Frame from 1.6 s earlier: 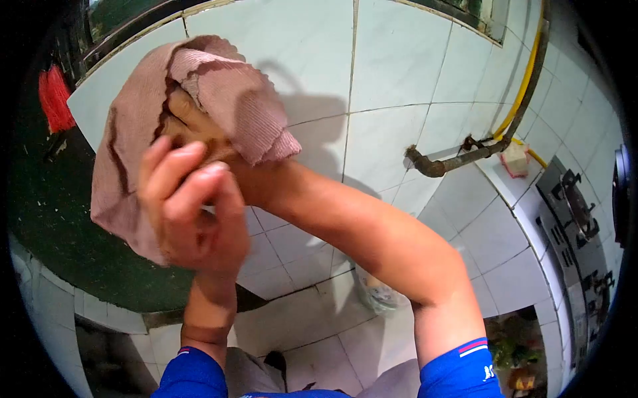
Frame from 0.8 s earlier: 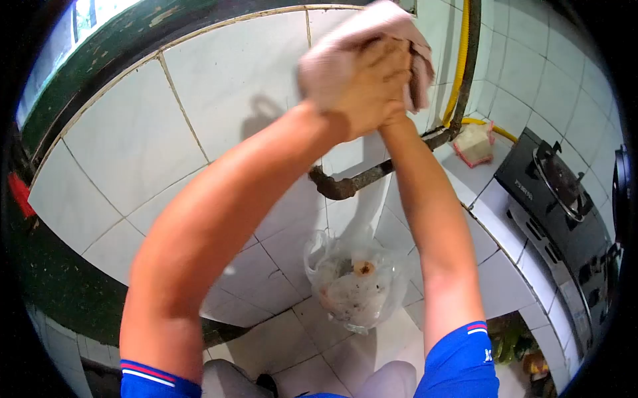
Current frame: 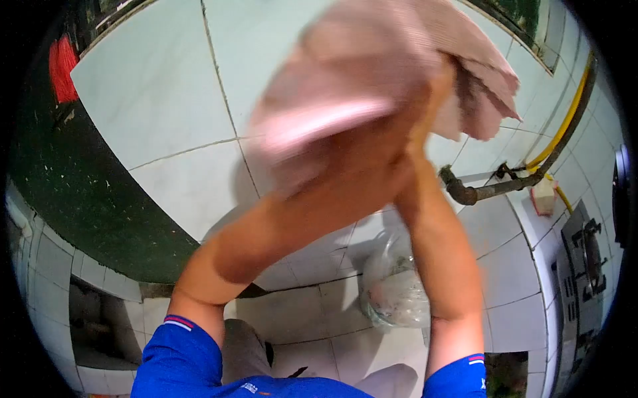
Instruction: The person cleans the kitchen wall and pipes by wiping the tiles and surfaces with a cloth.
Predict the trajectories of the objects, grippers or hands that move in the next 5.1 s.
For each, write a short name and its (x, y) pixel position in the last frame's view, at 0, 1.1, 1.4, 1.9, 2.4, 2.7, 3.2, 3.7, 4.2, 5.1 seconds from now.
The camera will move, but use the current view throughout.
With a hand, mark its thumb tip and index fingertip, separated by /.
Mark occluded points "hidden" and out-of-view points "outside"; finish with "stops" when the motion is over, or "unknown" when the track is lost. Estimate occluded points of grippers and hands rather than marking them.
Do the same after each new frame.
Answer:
pink cleaning cloth: (379, 80) (435, 136) (287, 106) (321, 174) (376, 185) (390, 177) (366, 196) (452, 198) (449, 208) (415, 233)
small trash bin with clear plastic liner: (394, 284) (394, 284) (394, 284) (394, 284) (399, 284) (391, 289) (388, 301) (382, 320) (384, 326) (377, 329)
left hand: (399, 137)/(397, 78) (450, 181)/(470, 140) (301, 166)/(270, 107) (335, 321)/(336, 292) (376, 302)/(370, 291) (378, 302)/(374, 288) (371, 310)/(371, 303) (364, 334)/(371, 323) (337, 337)/(346, 324) (319, 324)/(329, 303)

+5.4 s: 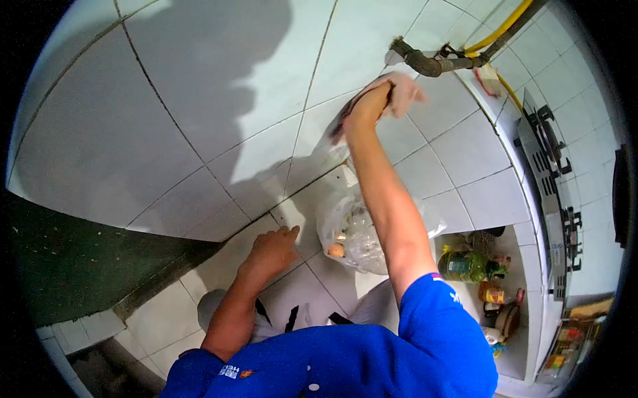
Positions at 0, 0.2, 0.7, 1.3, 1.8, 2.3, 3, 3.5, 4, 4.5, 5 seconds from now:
pink cleaning cloth: (389, 95) (393, 108) (342, 97) (329, 115) (314, 122) (335, 81) (118, 106) (149, 193) (211, 215) (202, 209) (219, 205)
left hand: (294, 256)/(293, 230) (291, 260)/(290, 234) (299, 245)/(301, 219) (304, 247)/(306, 221) (305, 219)/(307, 200) (295, 217)/(284, 192) (223, 270)/(211, 252) (215, 266)/(205, 257) (231, 240)/(228, 226) (227, 236)/(226, 220) (203, 213)/(212, 211)
right hand: (390, 80)/(378, 79) (394, 89)/(385, 91) (293, 125)/(306, 106) (301, 125)/(321, 97) (297, 126)/(307, 95) (293, 102)/(303, 76) (127, 149)/(117, 99) (149, 213)/(138, 176) (209, 228)/(205, 202) (203, 221)/(194, 200) (234, 237)/(219, 229)

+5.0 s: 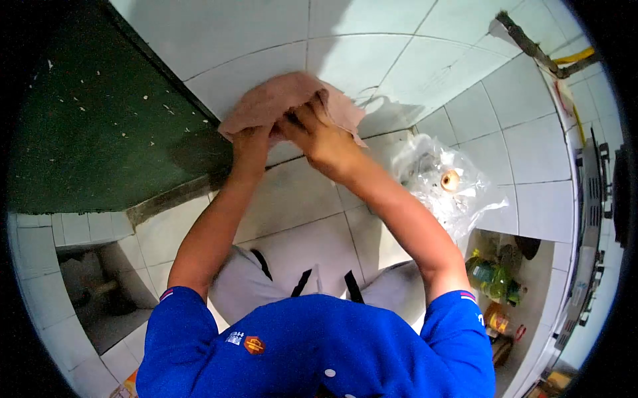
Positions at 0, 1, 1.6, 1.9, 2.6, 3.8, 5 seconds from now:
pink cleaning cloth: (289, 101) (282, 142) (287, 147) (291, 153) (279, 132) (125, 21) (308, 134)
left hand: (267, 108)/(276, 111) (229, 135)/(252, 120) (244, 138)/(259, 137) (252, 144)/(266, 141) (236, 126)/(254, 105) outside/(205, 4) (282, 126)/(291, 119)
right hand: (295, 137)/(282, 122) (355, 201)/(379, 181) (365, 213)/(384, 192) (371, 217)/(387, 197) (320, 200)/(332, 188) (300, 199)/(300, 190) (306, 178)/(308, 170)

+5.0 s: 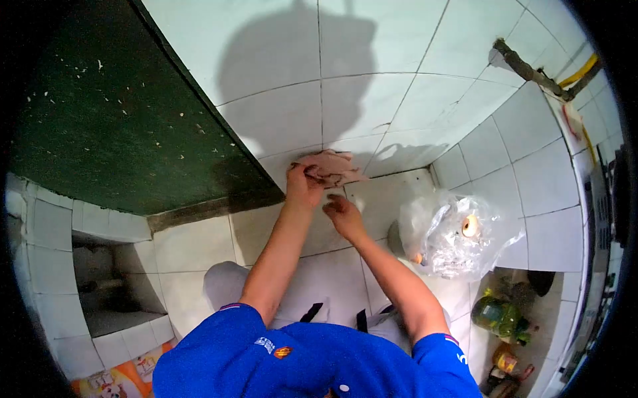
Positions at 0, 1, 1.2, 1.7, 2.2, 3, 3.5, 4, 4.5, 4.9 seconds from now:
pink cleaning cloth: (329, 167) (322, 152) (306, 152) (289, 157) (345, 206) (392, 191) (369, 147) (371, 150) (368, 148) hidden
left hand: (305, 157)/(314, 152) (305, 146)/(305, 142) (322, 144)/(324, 146) (275, 150)/(280, 144) (341, 238)/(358, 215) (353, 209)/(369, 188) (326, 183)/(328, 147) (341, 188)/(350, 158) (341, 185)/(350, 165) (350, 193)/(360, 185)
right hand: (324, 209)/(327, 201) (352, 167)/(357, 155) (335, 183)/(333, 168) (399, 166)/(395, 158) (339, 207)/(343, 170) (361, 174)/(366, 156) (330, 151)/(338, 139) (337, 155)/(349, 134) (338, 155)/(351, 130) unknown

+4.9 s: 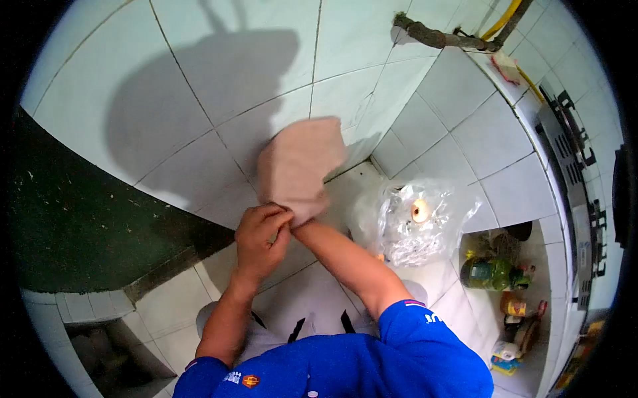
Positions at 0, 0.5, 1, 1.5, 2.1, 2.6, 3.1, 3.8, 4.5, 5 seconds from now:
pink cleaning cloth: hidden hidden hidden (297, 165) (299, 158) (299, 160) (319, 162) (328, 162) (327, 162) (319, 159)
left hand: (282, 224)/(288, 214) (281, 218)/(281, 208) (290, 221)/(291, 210) (300, 230)/(300, 212) (303, 230)/(306, 216) (306, 233)/(312, 213) (301, 133)/(302, 148) (302, 123)/(309, 134) (305, 123)/(310, 128) (286, 147)/(289, 152)

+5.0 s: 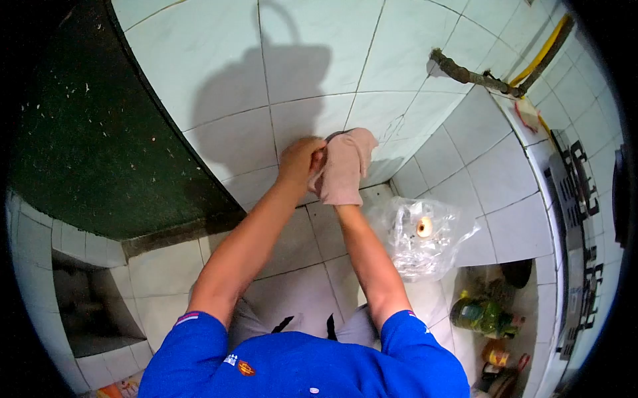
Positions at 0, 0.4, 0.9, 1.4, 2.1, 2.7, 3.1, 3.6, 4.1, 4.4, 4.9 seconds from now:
pink cleaning cloth: (345, 164) (329, 137) (366, 114) (429, 103) (428, 109) (441, 104) (435, 107) (357, 141) (420, 118) (385, 132) (375, 145)
left hand: (320, 142)/(321, 148) (295, 183)/(293, 169) (316, 222)/(310, 171) (316, 222)/(317, 177) (316, 214)/(319, 177) (315, 218)/(320, 181) (316, 216)/(322, 180) (318, 214)/(323, 179) (312, 214)/(321, 183) (306, 216)/(315, 183) (351, 195)/(357, 189)
right hand: (323, 156)/(324, 156) (298, 145)/(307, 138) (359, 89)/(360, 87) (441, 84)/(431, 83) (449, 75)/(449, 80) (451, 79)/(455, 79) (443, 87)/(445, 87) (365, 112)/(364, 114) (421, 104)/(415, 108) (384, 119)/(382, 126) (354, 165)/(373, 149)

